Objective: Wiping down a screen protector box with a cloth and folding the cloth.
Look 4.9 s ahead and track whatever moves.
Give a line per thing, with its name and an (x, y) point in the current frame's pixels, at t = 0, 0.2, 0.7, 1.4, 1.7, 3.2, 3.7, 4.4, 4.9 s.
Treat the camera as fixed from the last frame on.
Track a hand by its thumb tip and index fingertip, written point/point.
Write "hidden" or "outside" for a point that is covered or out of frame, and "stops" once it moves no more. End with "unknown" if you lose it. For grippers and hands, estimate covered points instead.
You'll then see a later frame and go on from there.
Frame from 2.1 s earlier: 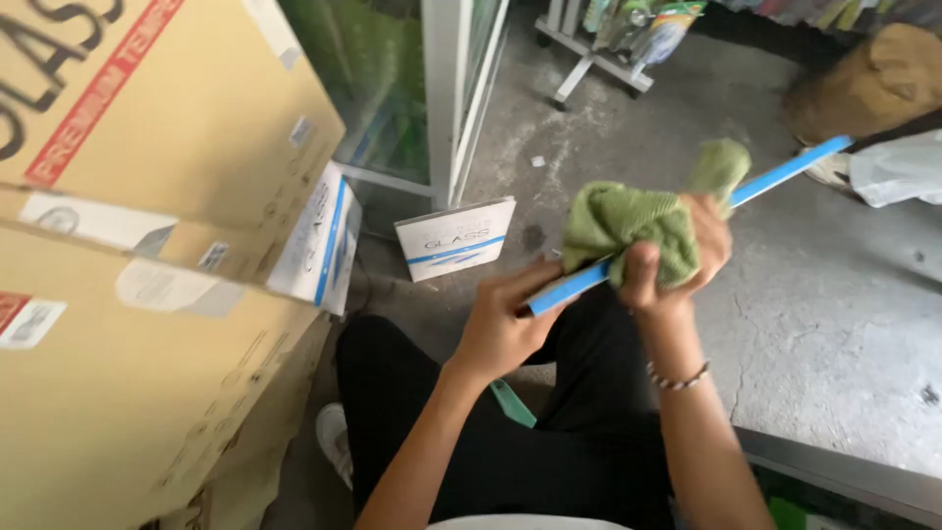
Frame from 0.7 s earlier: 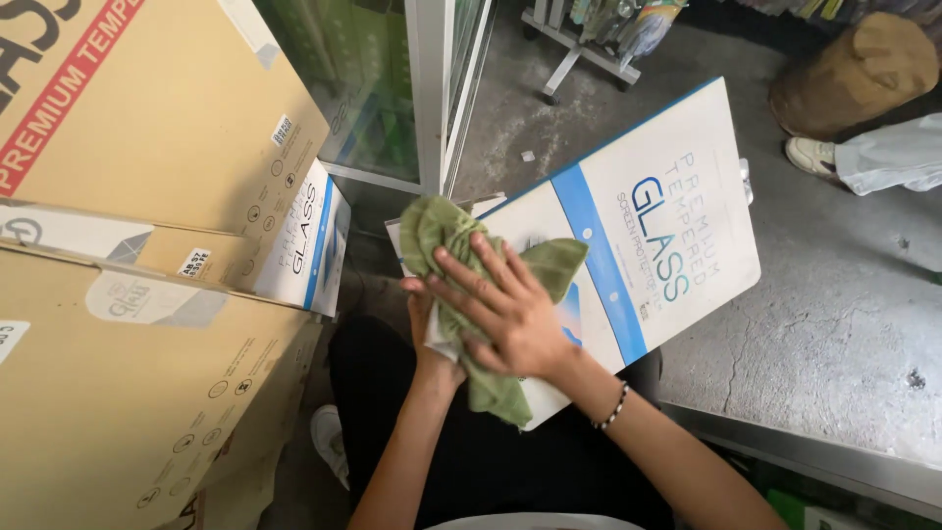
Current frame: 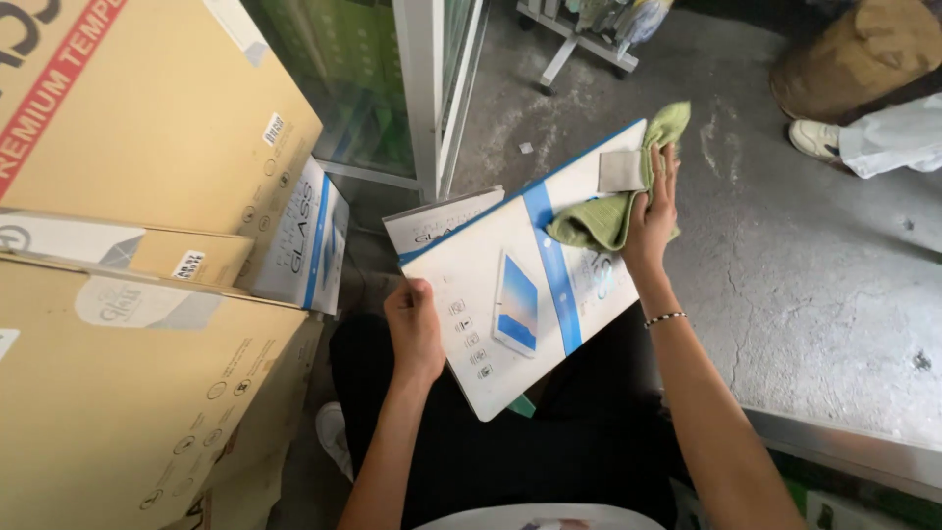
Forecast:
white and blue screen protector box: (530, 265) (531, 266) (520, 227) (501, 207) (566, 181) (559, 291) (523, 293) (517, 266) (507, 262)
green cloth with white tag: (618, 199) (553, 247) (618, 245) (645, 199) (708, 162) (481, 222) (550, 234) (516, 329) (583, 340)
left hand: (418, 280)/(439, 280) (414, 270)/(431, 287) (388, 271)/(413, 264) (323, 290)/(346, 255) (470, 276)/(388, 244) (446, 271)/(466, 265) (435, 257)/(459, 253) (455, 246)/(450, 239) (448, 244)/(441, 230)
right hand: (640, 199)/(646, 145) (549, 278)/(540, 239) (594, 267)/(611, 238) (656, 163)/(685, 155) (762, 106)/(759, 125) (456, 237)/(448, 186) (539, 228)/(548, 187) (508, 358)/(483, 329) (564, 366)/(564, 314)

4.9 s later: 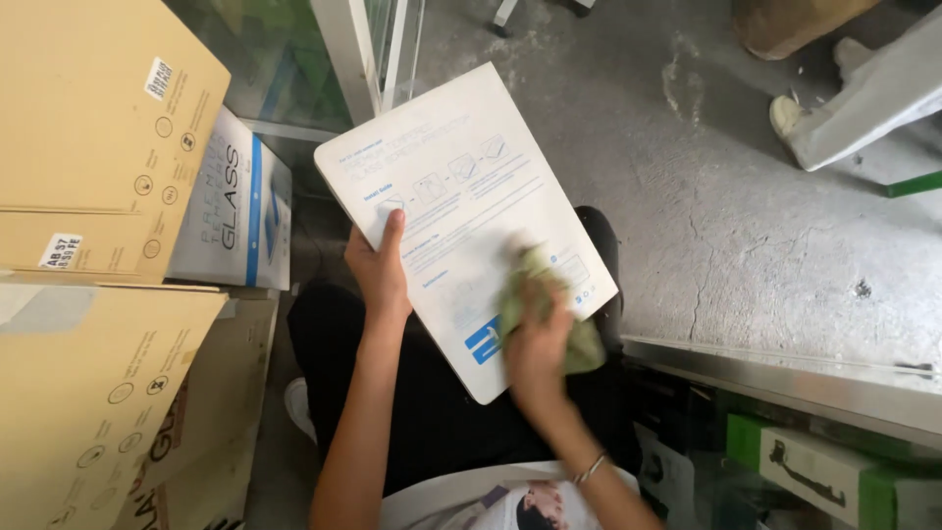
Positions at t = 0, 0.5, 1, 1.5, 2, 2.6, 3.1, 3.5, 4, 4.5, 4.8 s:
white and blue screen protector box: (464, 228) (443, 220) (483, 241) (468, 207) (397, 233) (336, 242) (325, 232) (298, 224) (274, 217) (252, 205) (248, 201)
green cloth with white tag: (545, 306) (601, 240) (579, 113) (497, 362) (455, 212) (374, 180) (368, 170) (329, 151) (233, 202) (225, 209) (245, 206)
left hand: (398, 211)/(392, 197) (367, 224)/(355, 207) (447, 319)/(438, 331) (457, 384)/(460, 279) (305, 274)/(277, 249) (231, 241)/(178, 234) (230, 239)/(186, 237) (220, 228)/(186, 227) (212, 249)/(183, 259) (215, 290)/(204, 301) (240, 257)/(189, 282)
right hand: (527, 333)/(525, 281) (620, 248)/(627, 212) (563, 136)/(609, 67) (510, 344)/(493, 283) (437, 203)/(439, 190) (351, 158)/(344, 159) (347, 149)/(339, 148) (307, 138)/(309, 114) (226, 212)/(195, 159) (221, 212)/(200, 165) (240, 205)/(208, 152)

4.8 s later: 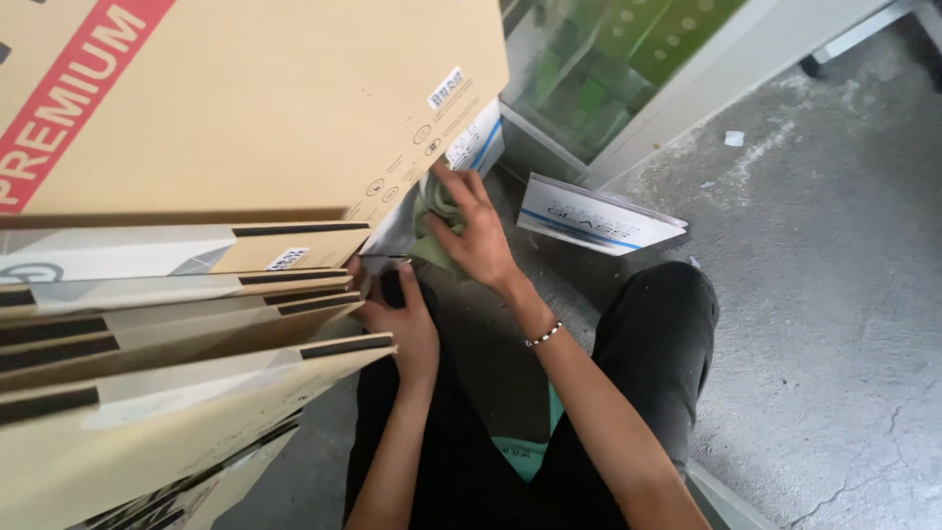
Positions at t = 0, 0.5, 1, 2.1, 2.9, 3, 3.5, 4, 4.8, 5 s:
stained white screen protector box: (593, 218) (613, 222) (602, 250) (630, 315) (630, 386) (646, 371) (675, 389) (663, 384) (649, 365) (653, 364)
green cloth with white tag: (434, 228) (682, 272) (662, 309) (815, 391) (675, 461) (625, 478) (584, 456) (655, 491) (697, 476) (630, 466)
left hand: (401, 266)/(348, 265) (550, 230)/(544, 194) (542, 255)/(544, 216) (548, 311)/(564, 292) (568, 388)/(628, 382) (586, 383)/(627, 370) (599, 409)/(628, 373) (569, 402)/(627, 379) (565, 380)/(631, 374) (585, 392)/(640, 381)
right hand: (430, 222)/(434, 162) (679, 252)/(732, 230) (673, 300)/(692, 287) (842, 415)/(867, 375) (682, 485)/(683, 441) (643, 490)/(650, 455) (577, 474)/(608, 444) (646, 471)/(692, 485) (772, 506)/(792, 513) (646, 462)/(664, 458)

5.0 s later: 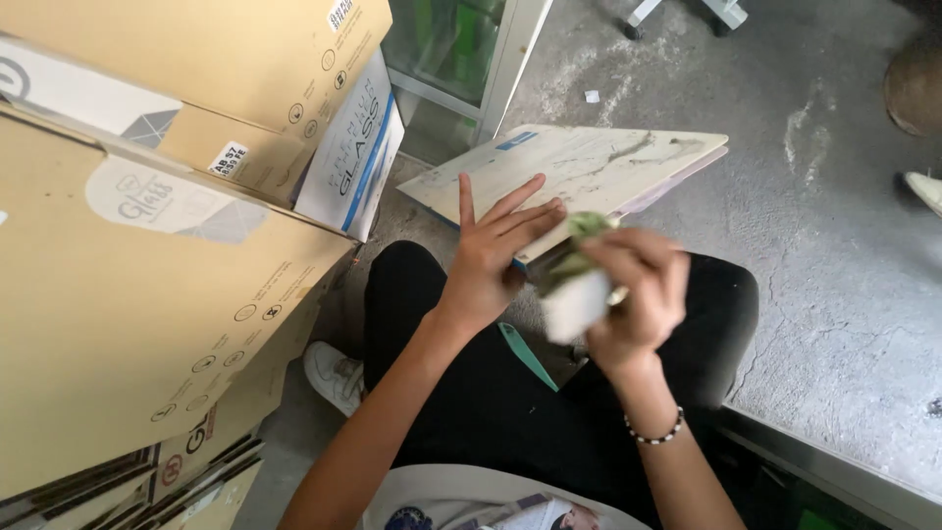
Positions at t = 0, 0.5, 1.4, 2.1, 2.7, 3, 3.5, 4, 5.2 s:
stained white screen protector box: (567, 177) (553, 183) (541, 192) (549, 192) (549, 203) (565, 192) (567, 196) (595, 167) (596, 176)
green cloth with white tag: (577, 272) (564, 278) (559, 294) (561, 286) (606, 257) (615, 234) (623, 249) (821, 170) (620, 260)
left hand: (526, 253)/(565, 211) (538, 264)/(563, 216) (526, 261)/(557, 224) (530, 264)/(562, 217) (510, 261)/(550, 223) (512, 262)/(555, 221) (516, 247)/(555, 222) (520, 208)/(544, 194) (537, 247)/(569, 216)
right hand: (589, 269)/(598, 246) (555, 288)/(565, 283) (562, 293)/(542, 261) (568, 287)/(558, 254) (616, 233)/(629, 211) (585, 263)/(581, 233) (600, 245)/(608, 225) (836, 171)/(839, 161) (552, 285)/(550, 261)

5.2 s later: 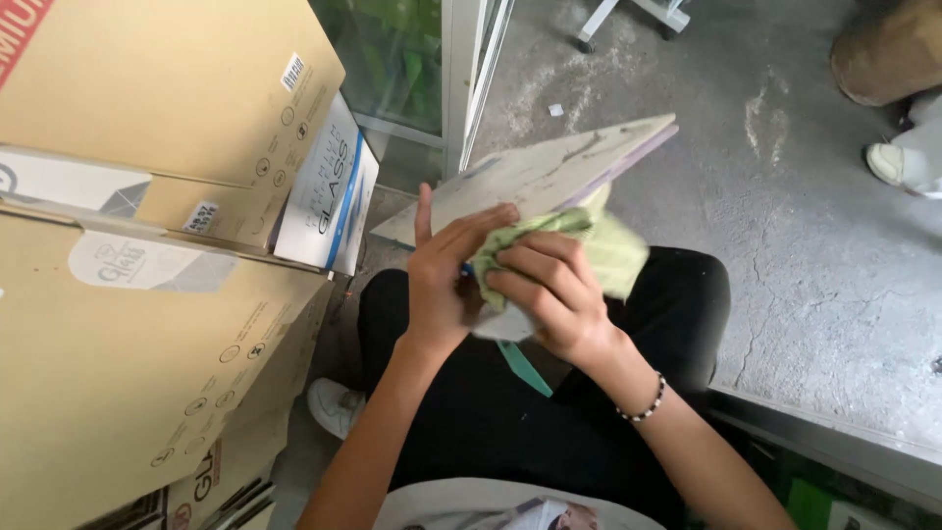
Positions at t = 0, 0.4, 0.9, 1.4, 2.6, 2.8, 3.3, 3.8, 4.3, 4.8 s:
stained white screen protector box: (530, 184) (512, 188) (501, 198) (493, 205) (522, 217) (528, 215) (551, 232) (565, 233) (581, 236) (570, 233)
green cloth with white tag: (562, 258) (530, 257) (499, 317) (501, 308) (541, 303) (556, 301) (558, 313) (586, 294) (566, 316) (562, 320)
left hand: (490, 258)/(511, 225) (473, 257)/(494, 226) (494, 265)/(499, 226) (480, 272)/(500, 229) (498, 268)/(533, 230) (494, 268)/(536, 229) (507, 274)/(547, 246) (521, 269)/(550, 243) (528, 269)/(563, 250) (519, 278)/(554, 260)
right hand: (506, 291)/(497, 269) (522, 264)/(526, 225) (503, 309)/(491, 271) (501, 294)/(483, 268) (537, 293)/(517, 262) (563, 286)/(545, 254) (555, 304)/(538, 270) (587, 286)/(577, 250) (559, 320)/(551, 275) (555, 318)/(539, 286)

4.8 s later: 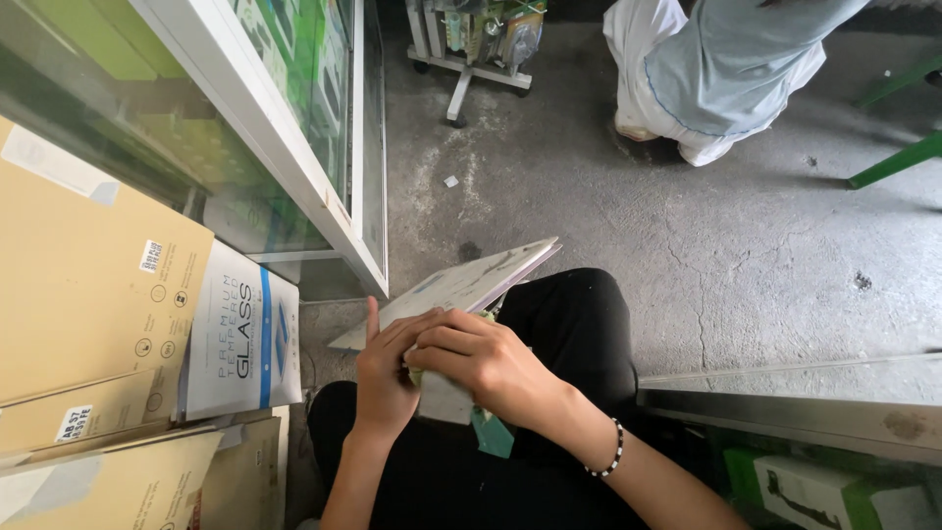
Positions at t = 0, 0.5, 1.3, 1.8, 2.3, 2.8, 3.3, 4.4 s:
stained white screen protector box: (449, 290) (441, 295) (438, 296) (445, 286) (442, 288) (434, 294) (401, 312) (386, 321)
green cloth with white tag: (446, 375) (438, 379) (445, 363) (434, 372) (437, 372) (442, 367) (484, 304) (421, 269)
left hand: (422, 345)/(442, 319) (421, 345)/(433, 323) (409, 354)/(430, 320) (415, 336)/(430, 314) (407, 354)/(428, 322) (401, 364)/(418, 318) (381, 362)/(386, 337) (351, 346)/(351, 335)
right hand: (442, 375)/(413, 354) (432, 373)/(406, 350) (446, 370)/(417, 347) (436, 385)/(397, 356) (424, 383)/(396, 364) (435, 374)/(406, 351) (471, 303)/(472, 280) (428, 303)/(367, 279)

